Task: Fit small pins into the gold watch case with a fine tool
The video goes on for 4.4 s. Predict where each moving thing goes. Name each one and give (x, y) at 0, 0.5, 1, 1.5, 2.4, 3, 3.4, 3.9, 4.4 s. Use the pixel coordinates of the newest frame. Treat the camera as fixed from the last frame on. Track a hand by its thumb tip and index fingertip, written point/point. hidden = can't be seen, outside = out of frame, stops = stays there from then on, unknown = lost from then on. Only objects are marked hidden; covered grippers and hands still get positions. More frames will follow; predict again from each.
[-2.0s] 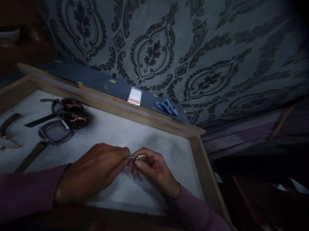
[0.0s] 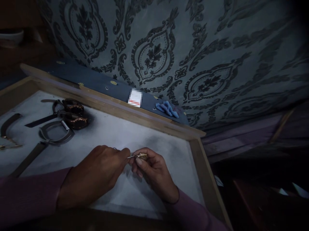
gold watch case: (142, 156) (143, 157) (143, 160) (142, 163) (139, 166) (141, 159) (139, 159) (137, 159) (137, 161)
thin metal pin tool: (131, 157) (130, 156) (131, 157) (130, 160) (130, 165) (127, 155) (130, 154) (126, 155) (125, 150)
left hand: (123, 159)/(123, 167) (127, 159)/(125, 167) (129, 159)/(126, 168) (126, 160)/(126, 168) (112, 163)/(121, 172) (125, 156)/(122, 167) (142, 155)/(137, 164) (140, 163)/(131, 166) (138, 156)/(129, 161)
right hand: (136, 158)/(132, 156) (138, 159)/(139, 157) (139, 161)/(135, 163) (137, 165)/(134, 167) (134, 169)/(132, 172) (137, 162)/(131, 161) (137, 158)/(129, 151) (132, 163)/(133, 158) (135, 160)/(131, 154)

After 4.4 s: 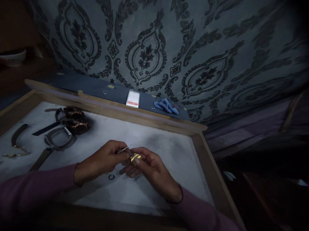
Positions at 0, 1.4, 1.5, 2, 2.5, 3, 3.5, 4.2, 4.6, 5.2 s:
gold watch case: (136, 158) (136, 158) (136, 158) (136, 158) (134, 160) (134, 162) (133, 163) (133, 162) (132, 166) (131, 169)
thin metal pin tool: (124, 150) (129, 154) (129, 154) (130, 154) (129, 157) (128, 159) (128, 160) (128, 159) hidden hidden
left hand: (137, 154)/(129, 160) (128, 154)/(123, 165) (128, 154)/(122, 166) (126, 155)/(122, 166) (121, 159)/(120, 168) (117, 161)/(122, 168) (119, 162)/(122, 170) (115, 162)/(122, 169) (114, 162)/(122, 170) (113, 161)/(117, 172)
right hand: (133, 158)/(130, 152) (132, 156)/(129, 157) (133, 156)/(129, 157) (132, 157)/(127, 158) (131, 158)/(126, 161) (129, 161)/(125, 165) (129, 161)/(125, 166) (130, 161)/(126, 165) (129, 165)/(124, 169) (128, 166)/(124, 172)

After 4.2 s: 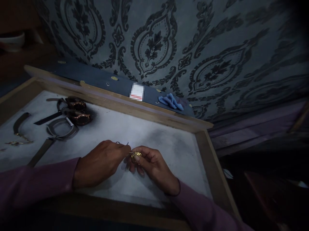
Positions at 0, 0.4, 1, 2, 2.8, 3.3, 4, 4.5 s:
gold watch case: (136, 156) (135, 160) (134, 163) (135, 155) (139, 151) stops
thin metal pin tool: (130, 153) hidden hidden (128, 149) (126, 147) (126, 145) stops
left hand: (118, 155)/(124, 163) (116, 155)/(124, 163) (115, 154)/(120, 164) (127, 150)/(123, 161) (136, 150)/(134, 151) (136, 148)/(141, 149) (137, 148)/(142, 150) (139, 148)/(134, 149)
right hand: (133, 155)/(129, 158) (131, 158)/(126, 163) (131, 160)/(127, 165) (134, 152)/(128, 152) (140, 149)/(134, 141) (139, 150)/(134, 141) (138, 151)/(135, 144) (143, 144)/(141, 144)

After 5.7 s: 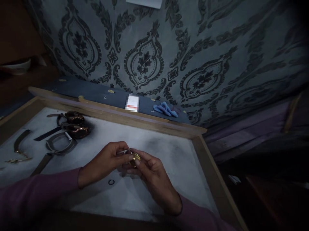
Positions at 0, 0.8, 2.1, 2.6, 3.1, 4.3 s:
thin metal pin tool: (124, 152) (132, 157) (131, 159) (130, 159) (130, 160) (130, 162)
left hand: (136, 154)/(131, 158) (134, 160)/(134, 167) (133, 160)/(132, 170) (131, 161)/(129, 173) stops

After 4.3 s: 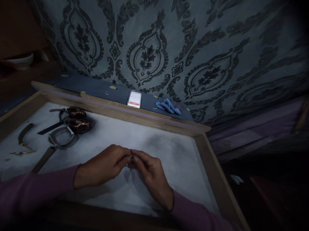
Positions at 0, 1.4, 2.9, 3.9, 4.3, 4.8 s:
gold watch case: (133, 158) (133, 156) (135, 157) (134, 159) (133, 166) (132, 161)
thin metal pin tool: (130, 157) hidden (130, 151) (126, 152) (129, 157) (130, 154)
left hand: (131, 158)/(129, 168) (133, 156)/(132, 164) (132, 151)/(130, 161) (130, 152)/(128, 161) (128, 155)/(127, 163) (129, 152)/(128, 162)
right hand: (133, 157)/(127, 149) (133, 153)/(127, 149) (137, 150)/(139, 152) (134, 154)/(137, 156) (132, 160)/(133, 162) (134, 160)/(133, 162)

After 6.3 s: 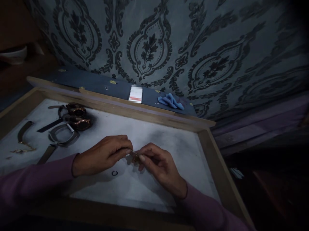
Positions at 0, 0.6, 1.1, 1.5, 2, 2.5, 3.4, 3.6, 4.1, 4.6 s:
gold watch case: (136, 159) (136, 161) (136, 162) (136, 162) (135, 163) (135, 163) (140, 155) (140, 155) stops
thin metal pin tool: (133, 153) (133, 154) (132, 153) (132, 155) (132, 157) (132, 156) (137, 153) (137, 154) (126, 168) (130, 167)
left hand: (132, 150)/(132, 158) (131, 152)/(131, 160) (130, 151)/(133, 158) (131, 152)/(135, 160) (132, 155)/(135, 163) (132, 154)/(134, 161) (140, 156)/(135, 165) (141, 156)/(135, 165) (140, 156)/(137, 166) (144, 153)/(141, 164)
right hand: (138, 157)/(137, 158) (137, 158)/(137, 160) (137, 158)/(137, 159) (137, 158)/(136, 160) (136, 160)/(135, 161) (136, 159)/(136, 160) (141, 150)/(138, 151) stops

